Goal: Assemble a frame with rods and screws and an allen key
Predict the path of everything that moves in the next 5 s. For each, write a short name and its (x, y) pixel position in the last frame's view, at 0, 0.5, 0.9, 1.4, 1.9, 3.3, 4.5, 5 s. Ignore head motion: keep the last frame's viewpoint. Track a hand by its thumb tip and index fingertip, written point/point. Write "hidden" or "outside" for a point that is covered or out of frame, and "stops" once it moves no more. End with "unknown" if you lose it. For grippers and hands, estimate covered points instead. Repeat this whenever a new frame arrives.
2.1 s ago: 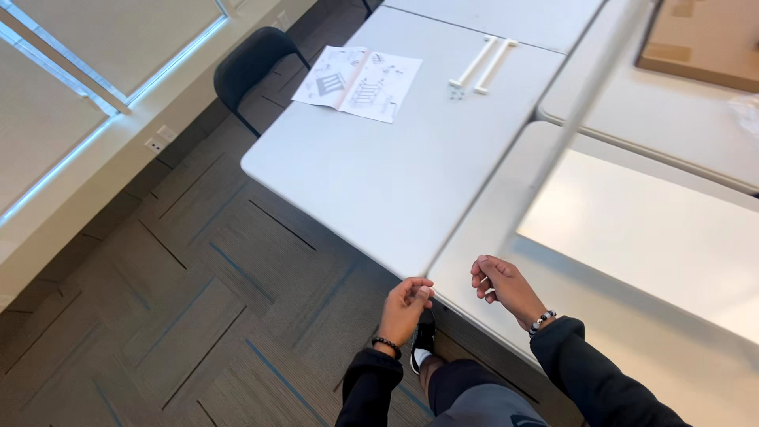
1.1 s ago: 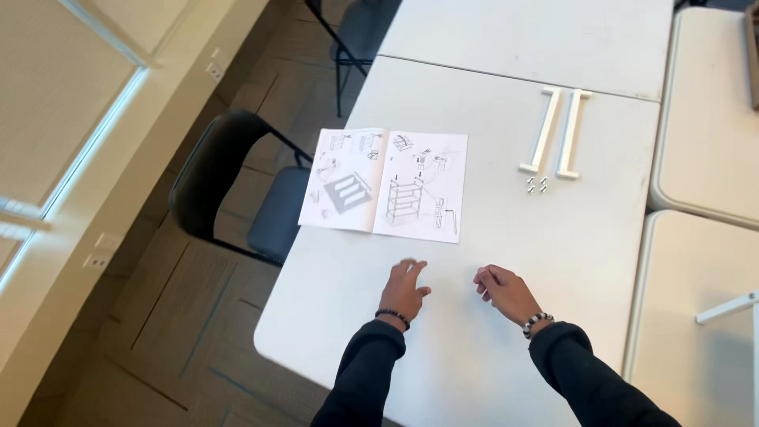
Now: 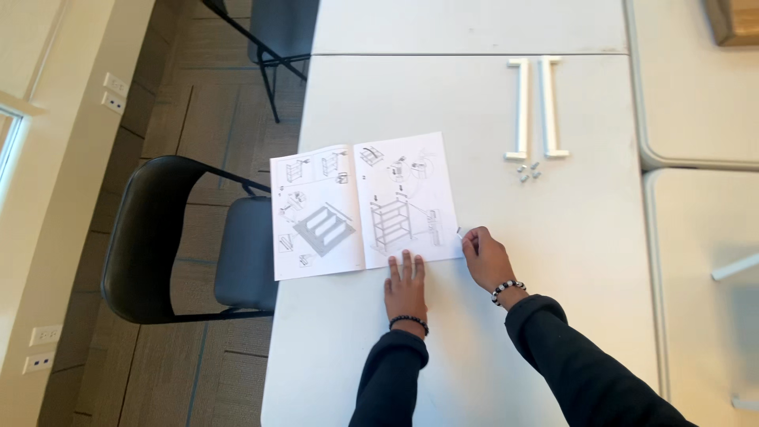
small silver allen key: (460, 234) (609, 329) outside outside outside outside outside outside
white shelf frame with four posts: (738, 268) (738, 268) (738, 268) (738, 268) (738, 268) outside (718, 278) (704, 279)
left hand: (418, 304)/(419, 258) (513, 364)/(523, 344) outside outside outside unknown
right hand: (468, 243)/(468, 243) (619, 341)/(601, 326) outside outside outside outside outside outside

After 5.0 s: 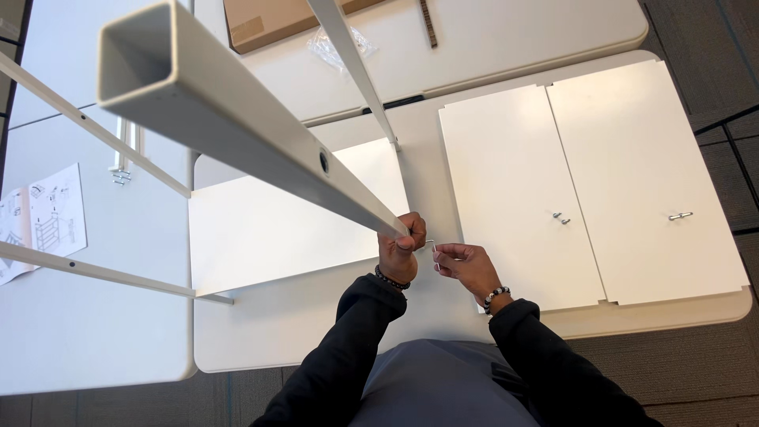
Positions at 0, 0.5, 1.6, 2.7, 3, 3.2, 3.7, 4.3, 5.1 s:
small silver allen key: (434, 251) (433, 253) (433, 253) (431, 252) (435, 257) (433, 254) (424, 246) (430, 245) (420, 240)
white shelf frame with four posts: (296, 222) (298, 223) (306, 213) (308, 210) (312, 212) (313, 213) (314, 213) (314, 216) (304, 211)
left hand: (400, 242)/(413, 245) (403, 248)/(415, 249) (408, 248)/(416, 251) (395, 258)/(408, 258) (405, 276)/(411, 270) (402, 275)/(410, 270) (401, 275)/(411, 270) (403, 275)/(412, 268) (402, 260)/(413, 261)
right hand: (434, 257)/(433, 250) (434, 258)/(431, 252) (435, 252)/(432, 251) (434, 262)/(433, 253) (437, 262)/(431, 252) (433, 257)/(430, 254) (428, 229)/(425, 243) (430, 224)/(424, 246) (422, 223)/(422, 242)

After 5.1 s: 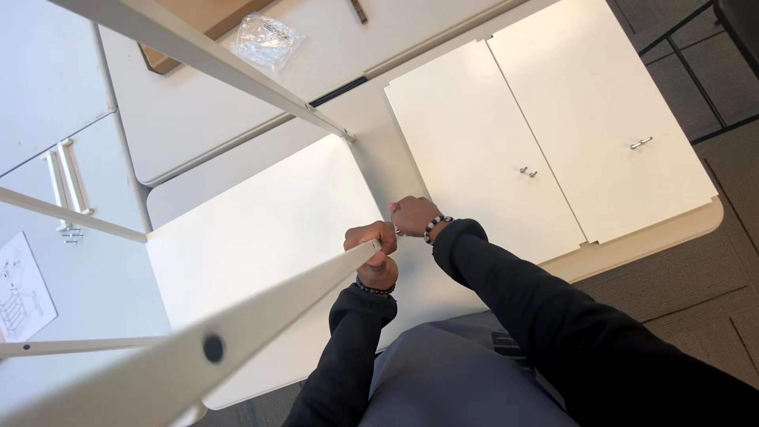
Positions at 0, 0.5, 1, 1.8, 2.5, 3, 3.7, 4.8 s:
small silver allen key: (396, 225) (404, 223) (412, 203) (376, 140) (365, 140) stops
white shelf frame with four posts: (261, 231) (264, 235) (286, 241) (284, 194) (285, 167) stops
silver screw: (350, 138) (350, 138) (350, 138) (350, 138) (365, 127) stops
left hand: (374, 258)/(388, 253) (379, 264)/(392, 257) (315, 311)/(379, 285) (309, 149)/(340, 140) (311, 136)/(342, 133) (311, 134)/(343, 132) (311, 133)/(343, 132) (305, 141)/(338, 137)
right hand: (394, 208)/(398, 227) (402, 215)/(402, 217) (409, 212)/(404, 209) (377, 151)/(377, 143) (368, 146)/(366, 142) (366, 146)/(365, 142) (363, 151)/(365, 144) (388, 108)/(362, 134)

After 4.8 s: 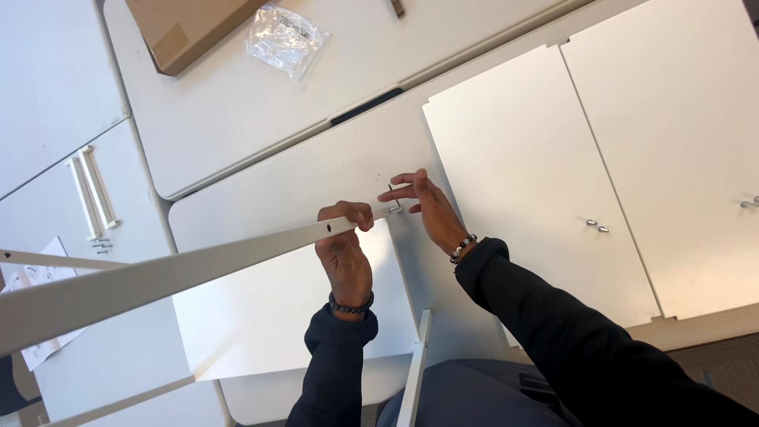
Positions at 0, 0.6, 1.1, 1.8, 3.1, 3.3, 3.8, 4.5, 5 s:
small silver allen key: (394, 196) (396, 200) (397, 212) (395, 210) (389, 208) (386, 206) (403, 191) (409, 193) (385, 170)
left hand: (320, 243)/(362, 220) (296, 261)/(351, 233) (306, 273)/(354, 244) (299, 262)/(349, 234) (299, 271)/(345, 243) (289, 266)/(338, 238) (295, 271)/(341, 243) (294, 263)/(337, 233) (294, 265)/(338, 234)
right hand: (425, 167)/(392, 183) (395, 214)/(386, 202) (397, 211)/(394, 209) (395, 207)/(396, 211) (396, 204)/(392, 210) (395, 204)/(390, 211) (405, 190)/(396, 184) (412, 185)/(402, 199) (374, 189)/(379, 187)

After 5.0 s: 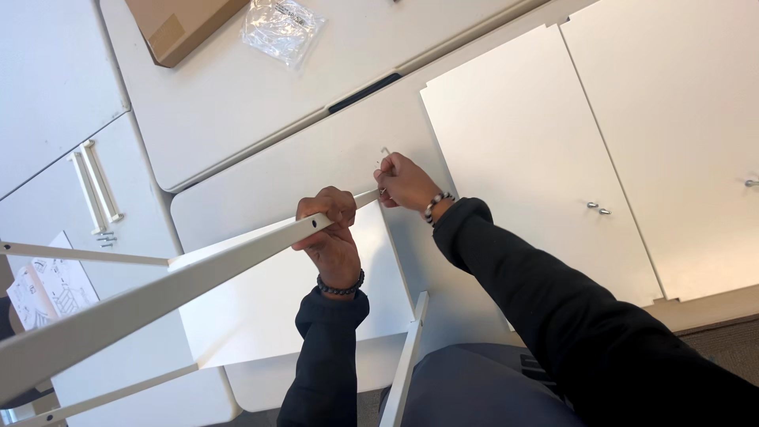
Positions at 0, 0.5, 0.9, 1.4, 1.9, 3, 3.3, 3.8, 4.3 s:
small silver allen key: (385, 157) (414, 122) (412, 133) (412, 165) hidden (439, 333) (431, 315) (429, 305) (426, 300)
white shelf frame with four posts: (291, 285) (286, 279) (287, 275) (288, 281) (288, 281) (292, 302) (291, 301) (287, 300) (284, 294)
silver screw: hidden hidden hidden hidden hidden (426, 315) (424, 306) (423, 303) (421, 300)
left hand: (294, 248)/(338, 218) (287, 231)/(332, 202) (282, 225)/(327, 199) (337, 242)/(332, 229) (405, 380)/(406, 351) outside/(415, 392) (391, 424)/(411, 390) (388, 425)/(409, 390) (376, 415)/(400, 380)
right hand: (374, 175)/(380, 174) (417, 156)/(408, 144) (414, 148)/(416, 146) (404, 187)/(405, 180) (410, 227)/(414, 239) (430, 312)/(429, 322) (429, 322)/(430, 325) (434, 318)/(433, 320) (436, 299)/(429, 302)

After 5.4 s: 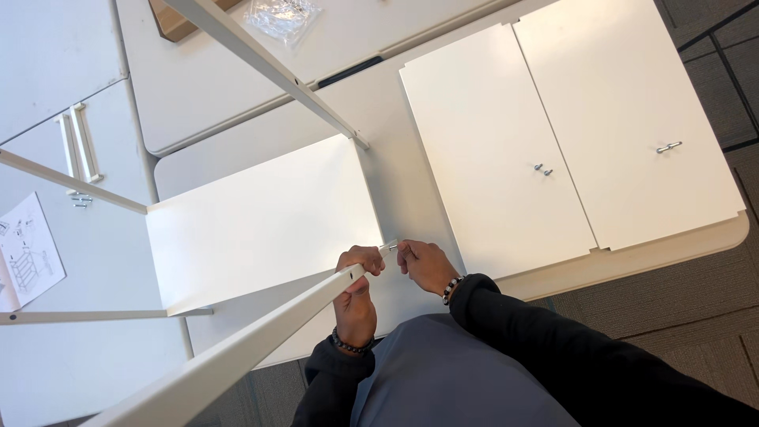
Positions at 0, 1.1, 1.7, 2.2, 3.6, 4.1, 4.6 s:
small silver allen key: (398, 249) (405, 262) (416, 261) (424, 266) (164, 409) (150, 353) (156, 335)
left hand: (352, 283)/(372, 272) (361, 282)/(378, 274) (362, 280)/(380, 272) (354, 285)/(373, 243) (163, 407)/(167, 395) (147, 346)/(152, 342) (159, 330)/(164, 324)
right hand: (401, 238)/(401, 266) (399, 238)/(400, 261) (411, 251)/(407, 258) (418, 257)/(411, 266) (152, 421)/(169, 407) (130, 344)/(130, 315) (137, 330)/(138, 322)

